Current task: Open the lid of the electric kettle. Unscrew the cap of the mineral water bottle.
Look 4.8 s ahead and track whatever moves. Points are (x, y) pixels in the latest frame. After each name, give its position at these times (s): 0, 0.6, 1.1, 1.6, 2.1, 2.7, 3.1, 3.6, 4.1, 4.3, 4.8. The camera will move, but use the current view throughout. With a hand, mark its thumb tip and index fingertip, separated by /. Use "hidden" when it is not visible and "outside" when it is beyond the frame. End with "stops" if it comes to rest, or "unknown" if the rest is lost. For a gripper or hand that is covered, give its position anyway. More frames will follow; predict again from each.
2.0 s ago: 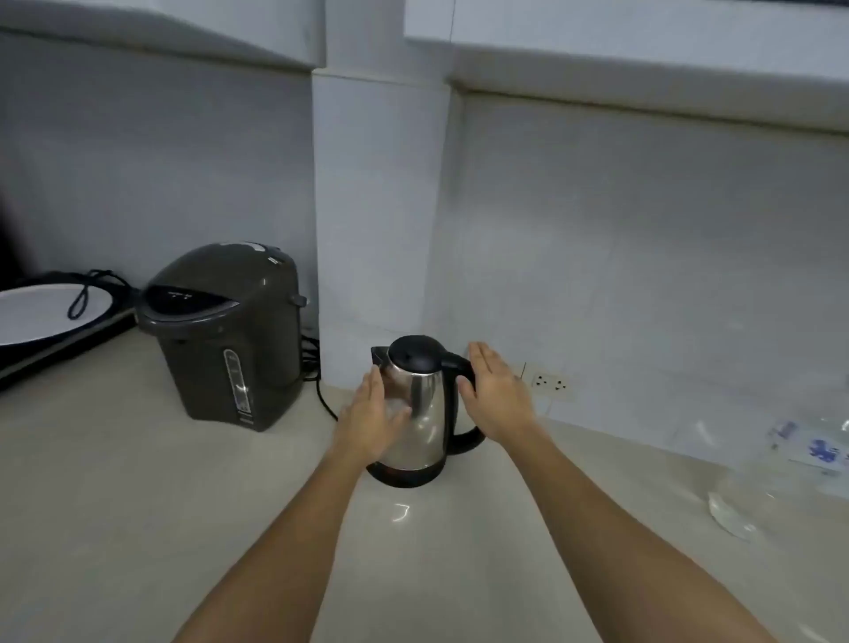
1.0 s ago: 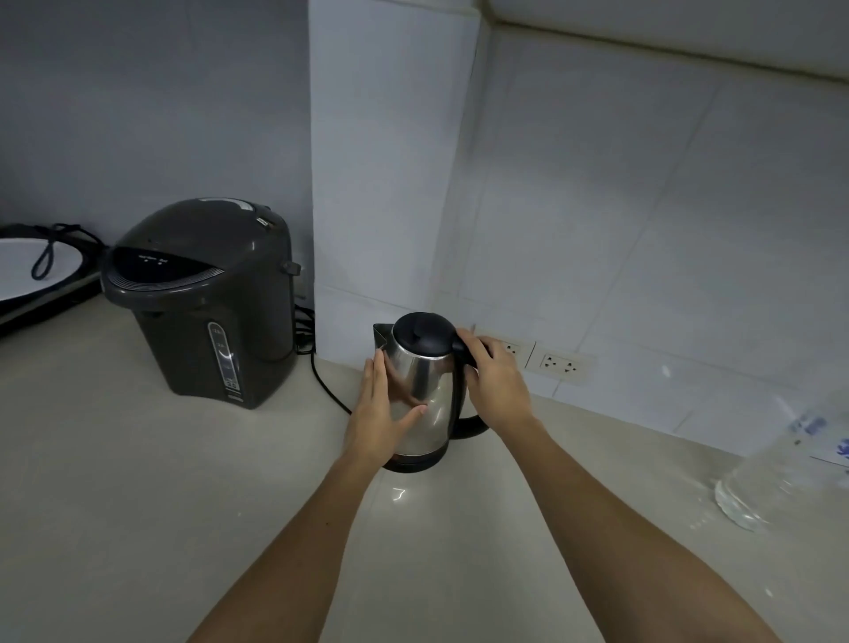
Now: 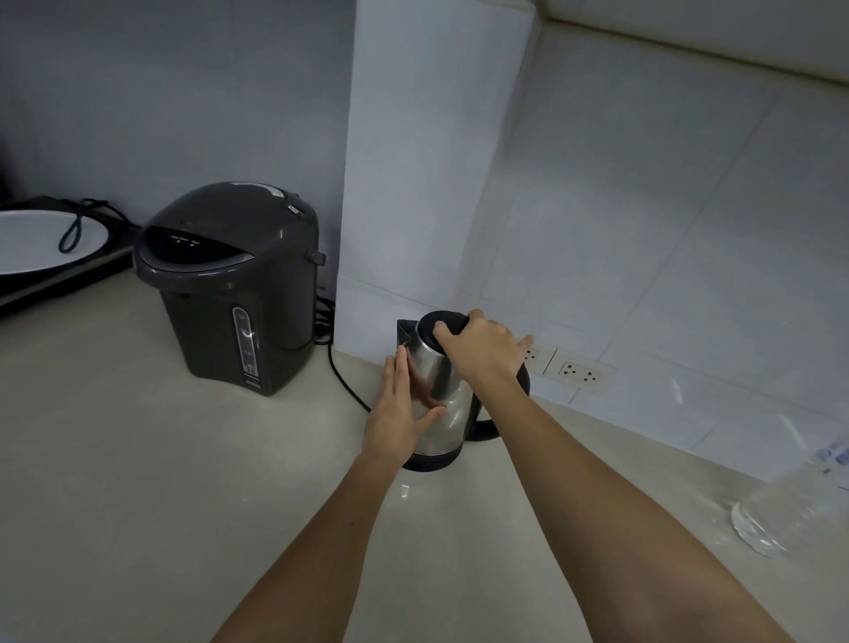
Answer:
stainless steel electric kettle: (439, 392) (441, 395) (441, 394) (440, 394) (441, 394) (534, 383) (655, 466) (680, 533) (674, 535) (674, 535) (667, 532)
left hand: (446, 404)/(396, 343) (446, 407)/(399, 343) (449, 406)/(401, 342) (447, 407)/(399, 344) (447, 412)/(403, 344) (551, 407)/(502, 328) (684, 498)/(623, 405) (719, 578)/(659, 479) (696, 577)/(645, 479) (699, 579)/(645, 479) (706, 565)/(644, 476)
right hand: (442, 320)/(470, 331) (461, 305)/(471, 302) (546, 343)/(526, 326) (516, 385)/(521, 351) (511, 387)/(519, 373) (623, 382)/(635, 367) (763, 479)/(773, 461) (786, 554)/(793, 534) (782, 558)/(790, 537) (779, 561)/(789, 540) (823, 596)/(820, 553)

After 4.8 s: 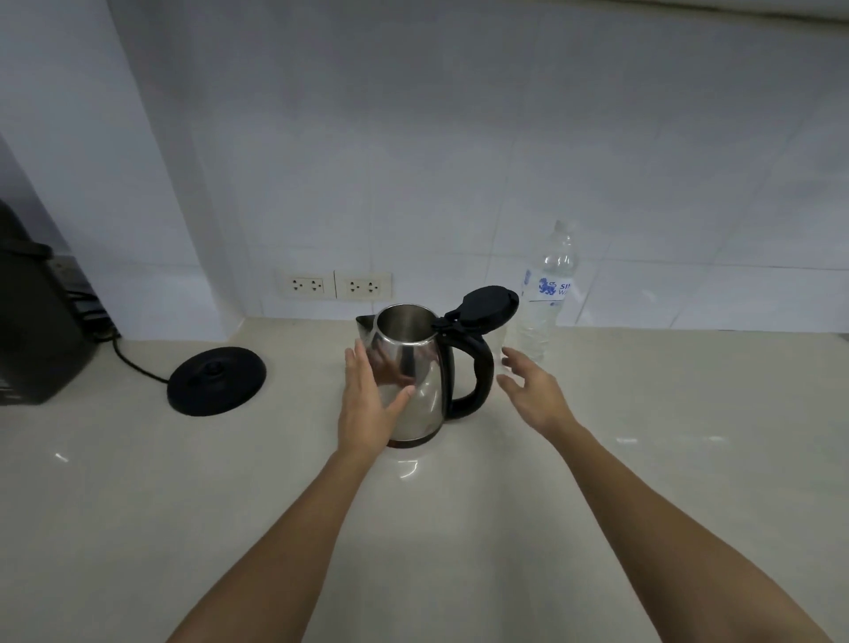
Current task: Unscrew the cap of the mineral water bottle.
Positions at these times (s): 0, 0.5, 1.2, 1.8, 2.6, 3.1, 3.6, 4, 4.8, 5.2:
clear Singha water bottle: (547, 298) (547, 298) (547, 298) (538, 303) (585, 368) (427, 438) (337, 447) (345, 442) stops
white bottle cap: (564, 227) (564, 227) (564, 227) (562, 229) (614, 261) (437, 331) (315, 339) (326, 341) (333, 346) (333, 330)
left hand: (411, 384)/(356, 338) (503, 261)/(485, 219) (564, 290)/(526, 263) (566, 302)/(522, 279) (607, 372)/(563, 329) (441, 455)/(404, 390) (368, 457)/(299, 376) (380, 428)/(308, 369) (381, 435)/(309, 379) (380, 432)/(305, 376)
right hand: (499, 375)/(502, 349) (590, 287)/(593, 259) (619, 236)/(616, 209) (558, 235)/(557, 223) (596, 272)/(618, 264) (413, 346)/(440, 337) (286, 360)/(324, 343) (310, 339)/(346, 341) (359, 337)/(316, 363) (305, 357)/(328, 318)

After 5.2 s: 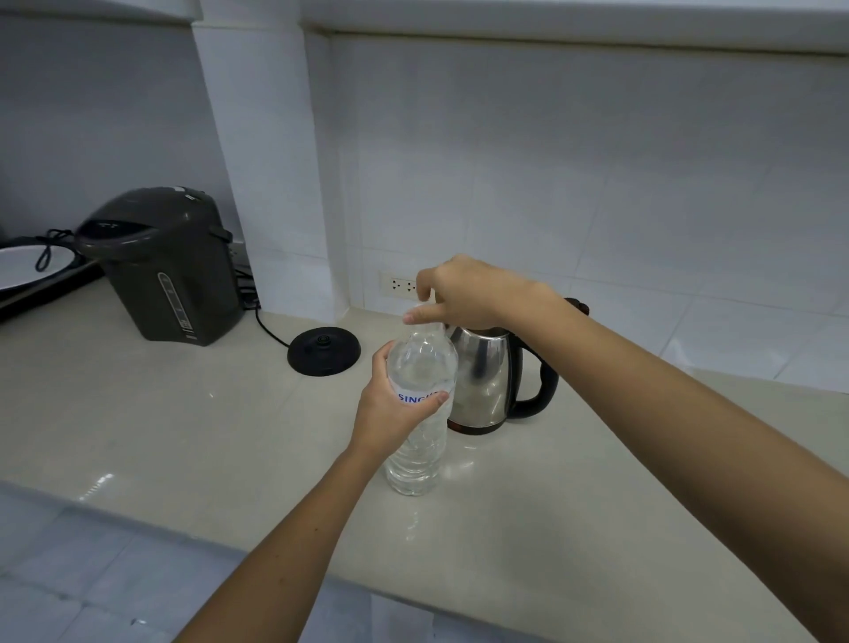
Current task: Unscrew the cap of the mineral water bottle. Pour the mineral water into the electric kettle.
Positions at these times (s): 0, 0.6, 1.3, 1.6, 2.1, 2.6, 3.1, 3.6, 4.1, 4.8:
clear Singha water bottle: (419, 406) (420, 408) (420, 404) (420, 403) (420, 400) (420, 379) (388, 325) (379, 307) (381, 295) (370, 283)
white bottle cap: (427, 305) (503, 385) (535, 495) stops
left hand: (450, 391)/(401, 339) (450, 398)/(400, 340) (447, 394)/(397, 339) (450, 402)/(398, 342) (448, 413)/(411, 366) (439, 388)/(423, 347) (406, 330)/(405, 291) (393, 316)/(391, 279) (389, 309)/(396, 275) (381, 294)/(389, 261)
right hand: (406, 319)/(424, 297) (499, 397)/(504, 380) (535, 496)/(541, 492) (531, 494)/(542, 478) (549, 371)/(558, 355) (539, 340)/(550, 312) (543, 340)/(553, 303) stops

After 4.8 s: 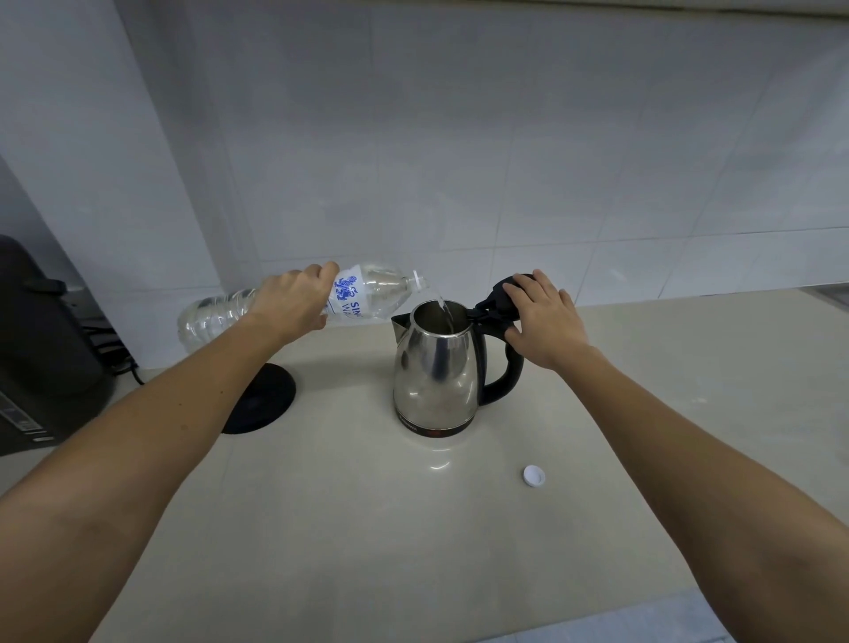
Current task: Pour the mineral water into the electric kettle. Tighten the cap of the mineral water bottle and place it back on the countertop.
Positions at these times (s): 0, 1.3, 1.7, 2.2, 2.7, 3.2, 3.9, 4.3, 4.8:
clear Singha water bottle: (302, 306) (303, 308) (305, 317) (330, 336) (376, 369) (441, 409) stops
white bottle cap: (533, 476) (533, 476) (533, 476) (533, 476) (533, 476) (530, 476) (512, 340) (451, 298) (447, 308)
left hand: (319, 316)/(319, 275) (313, 310)/(320, 278) (314, 316)/(323, 285) (346, 341)/(333, 300) (400, 367)/(353, 339) (468, 410)/(418, 379) (475, 406)/(402, 355) (473, 382)/(409, 333) (473, 384)/(409, 335)
right hand: (510, 325)/(509, 282) (509, 324)/(509, 280) (511, 325)/(507, 281) (518, 328)/(508, 282) (525, 382)/(515, 325) (528, 487)/(515, 457) (505, 346)/(510, 334) (450, 305)/(454, 290) (447, 318)/(437, 297)

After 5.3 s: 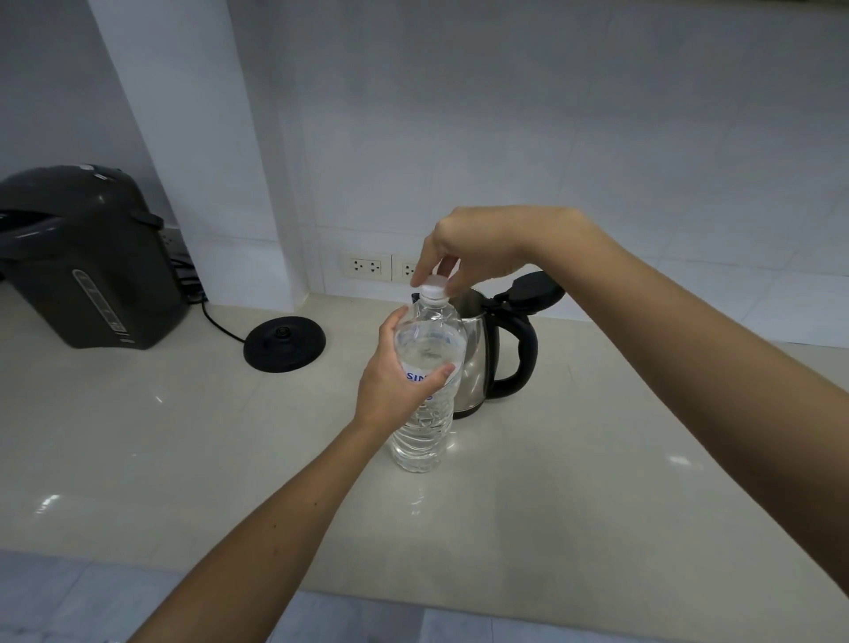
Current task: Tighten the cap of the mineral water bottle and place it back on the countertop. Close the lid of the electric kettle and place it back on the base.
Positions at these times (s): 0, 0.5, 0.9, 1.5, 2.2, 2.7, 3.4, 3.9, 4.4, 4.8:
clear Singha water bottle: (427, 379) (427, 380) (426, 381) (428, 380) (560, 386) (607, 338) (590, 291) stops
white bottle cap: (432, 285) (433, 287) (429, 290) (508, 292) (599, 294) (653, 260) (622, 221) stops
left hand: (456, 364)/(407, 307) (455, 364)/(407, 305) (454, 366)/(403, 309) (459, 370)/(404, 305) (599, 385)/(552, 345) (645, 334)/(598, 308) (620, 281)/(581, 263) (598, 344)/(567, 317) (462, 380)/(449, 355) (447, 338)/(400, 305)
right hand: (444, 291)/(412, 289) (431, 301)/(418, 283) (408, 294)/(453, 289) (427, 296)/(462, 296) (632, 374)/(622, 366) (632, 425)/(644, 406) (608, 416)/(623, 398) (614, 414)/(629, 397) (554, 339)/(558, 324) (557, 304)/(556, 284)

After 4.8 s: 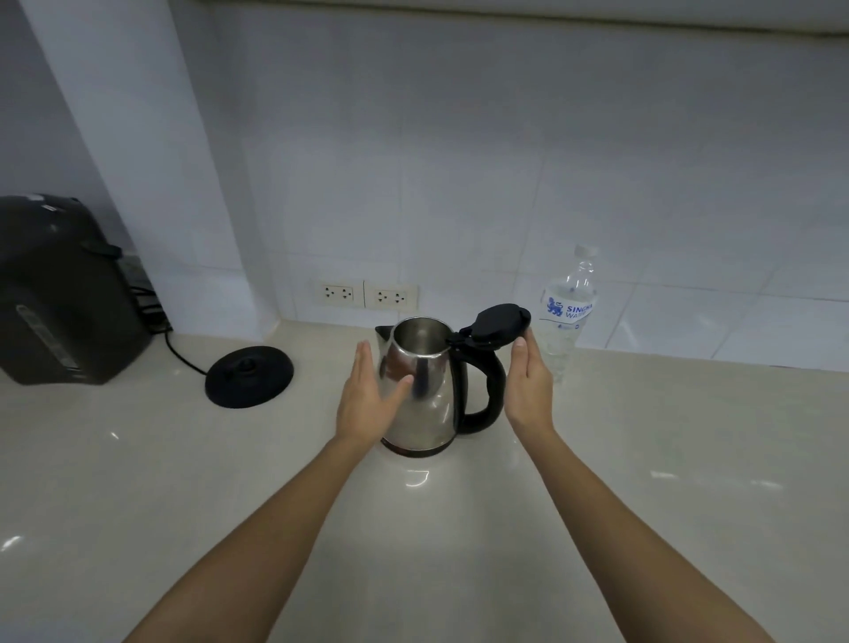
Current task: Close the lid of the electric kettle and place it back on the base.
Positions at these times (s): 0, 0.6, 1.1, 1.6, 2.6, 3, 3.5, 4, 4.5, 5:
stainless steel electric kettle: (422, 387) (420, 385) (417, 384) (420, 387) (420, 388) (420, 388) (423, 386) (420, 385) (347, 341) (234, 322)
left hand: (410, 376)/(362, 340) (418, 386)/(393, 368) (417, 386)/(377, 346) (415, 388)/(377, 347) (416, 389)/(379, 347) (416, 389)/(378, 347) (416, 390)/(380, 348) (415, 390)/(385, 351) (336, 340)/(319, 316) (215, 318)/(206, 298)
right hand: (521, 340)/(521, 319) (497, 329)/(485, 319) (415, 311)/(433, 281) (394, 337)/(408, 311) (421, 325)/(435, 337) (412, 324)/(433, 324) (470, 373)/(485, 348) (482, 374)/(487, 365) (409, 323)/(415, 314) (290, 308)/(296, 300)

